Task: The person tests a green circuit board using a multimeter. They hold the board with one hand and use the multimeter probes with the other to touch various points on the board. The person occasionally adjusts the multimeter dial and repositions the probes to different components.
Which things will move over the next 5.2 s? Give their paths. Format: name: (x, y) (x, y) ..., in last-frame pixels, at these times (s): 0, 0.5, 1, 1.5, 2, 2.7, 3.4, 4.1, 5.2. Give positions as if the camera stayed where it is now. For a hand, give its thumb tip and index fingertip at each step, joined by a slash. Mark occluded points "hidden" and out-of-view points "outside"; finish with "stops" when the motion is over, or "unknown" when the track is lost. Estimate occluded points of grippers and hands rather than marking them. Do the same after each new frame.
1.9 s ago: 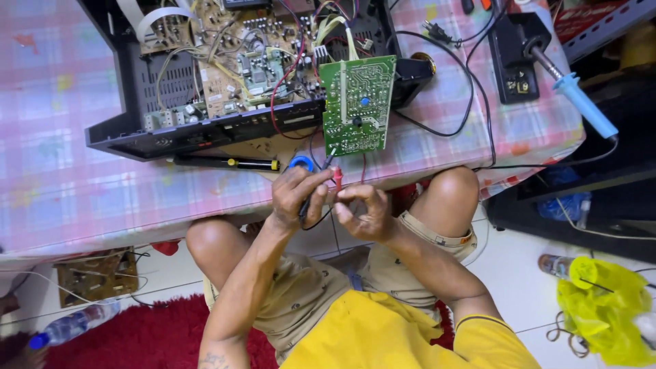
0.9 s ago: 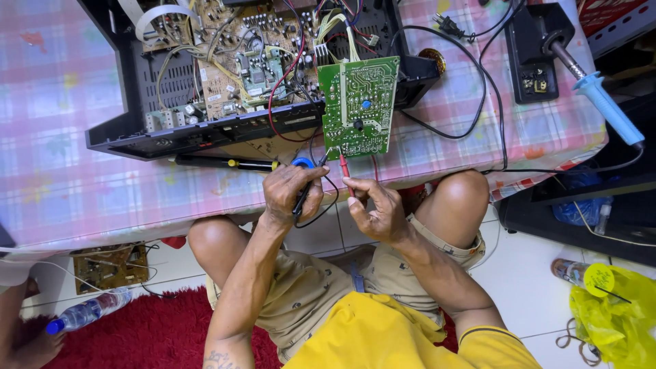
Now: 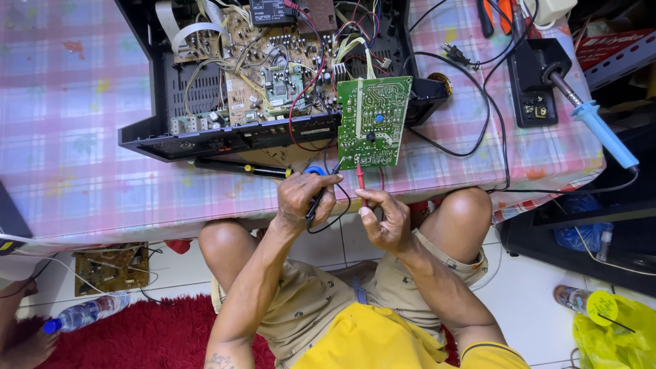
red multimeter probe: (361, 179) (320, 188) (294, 180) (288, 173) (293, 179) (337, 197) (370, 183) (364, 179) (362, 177)
black multimeter probe: (319, 198) (307, 200) (274, 183) (273, 189) (276, 190) (323, 205) (312, 199) stops
black digital multimeter: (272, 8) (272, 8) outside outside outside stops
left hand: (332, 185)/(341, 182) (320, 186)/(331, 181) (283, 166)/(295, 166) (285, 172)/(296, 169) (286, 177)/(295, 172) (344, 203)/(339, 194) (325, 191)/(338, 182) stops
right hand: (361, 207)/(355, 193) (323, 219)/(325, 207) outside outside unknown

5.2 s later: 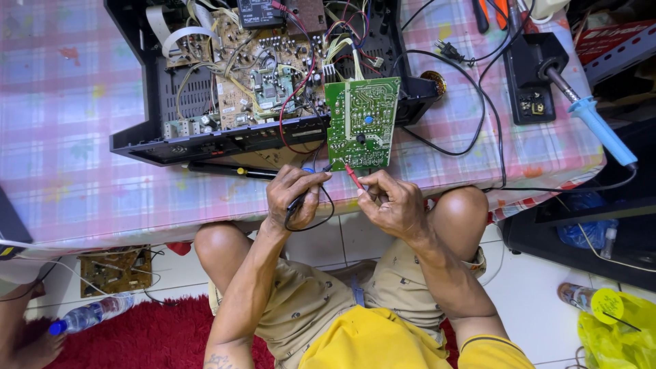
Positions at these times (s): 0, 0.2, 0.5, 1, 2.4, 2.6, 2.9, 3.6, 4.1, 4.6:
red multimeter probe: (353, 176) (356, 178) (320, 206) (270, 189) (275, 185) (278, 189) (279, 189) (304, 185) (297, 190) (295, 184)
black multimeter probe: (300, 198) (303, 196) (312, 214) (273, 193) (278, 195) (277, 198) (276, 199) (291, 201) stops
black power plug with cord: (449, 51) (449, 51) (449, 51) (449, 51) hidden hidden (376, 151) (361, 144) (382, 144) (365, 164)
left hand: (315, 186)/(329, 180) (317, 189)/(331, 182) (327, 224)/(339, 200) (269, 187)/(291, 176) (281, 186)/(303, 169) (284, 189)/(303, 171) (281, 188)/(303, 175) (310, 186)/(316, 197) (316, 186)/(311, 197) (311, 178)/(316, 195)
right hand: (362, 191)/(363, 184) (362, 191)/(363, 184) (338, 218)/(333, 212) (473, 73)/(473, 59) unknown

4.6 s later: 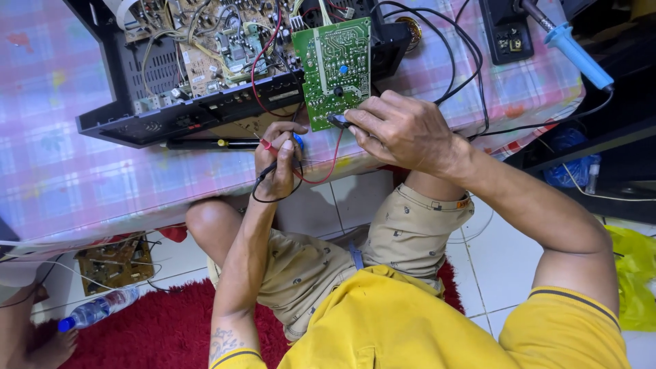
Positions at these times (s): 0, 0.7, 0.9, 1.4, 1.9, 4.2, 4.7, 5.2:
black power plug with cord: (339, 121) (313, 123) (310, 123) (304, 125) (303, 125) hidden hidden hidden
right hand: (352, 127)/(349, 116) (342, 125)/(342, 123) (342, 125)/(342, 122) (334, 126)/(333, 123) (334, 127)/(337, 124) unknown

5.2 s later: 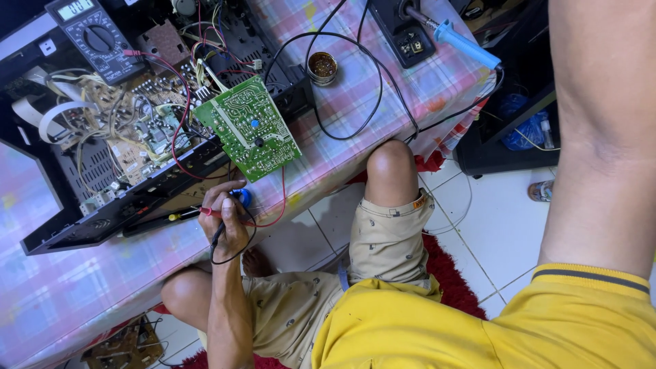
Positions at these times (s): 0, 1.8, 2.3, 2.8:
red multimeter probe: (214, 212) (207, 221) (205, 236) (210, 236)
black multimeter probe: (221, 228) (215, 236) (214, 250) (216, 254)
left hand: (223, 200)/(237, 220) (216, 207)/(231, 225) (211, 228)/(235, 230) (209, 240)/(240, 228)

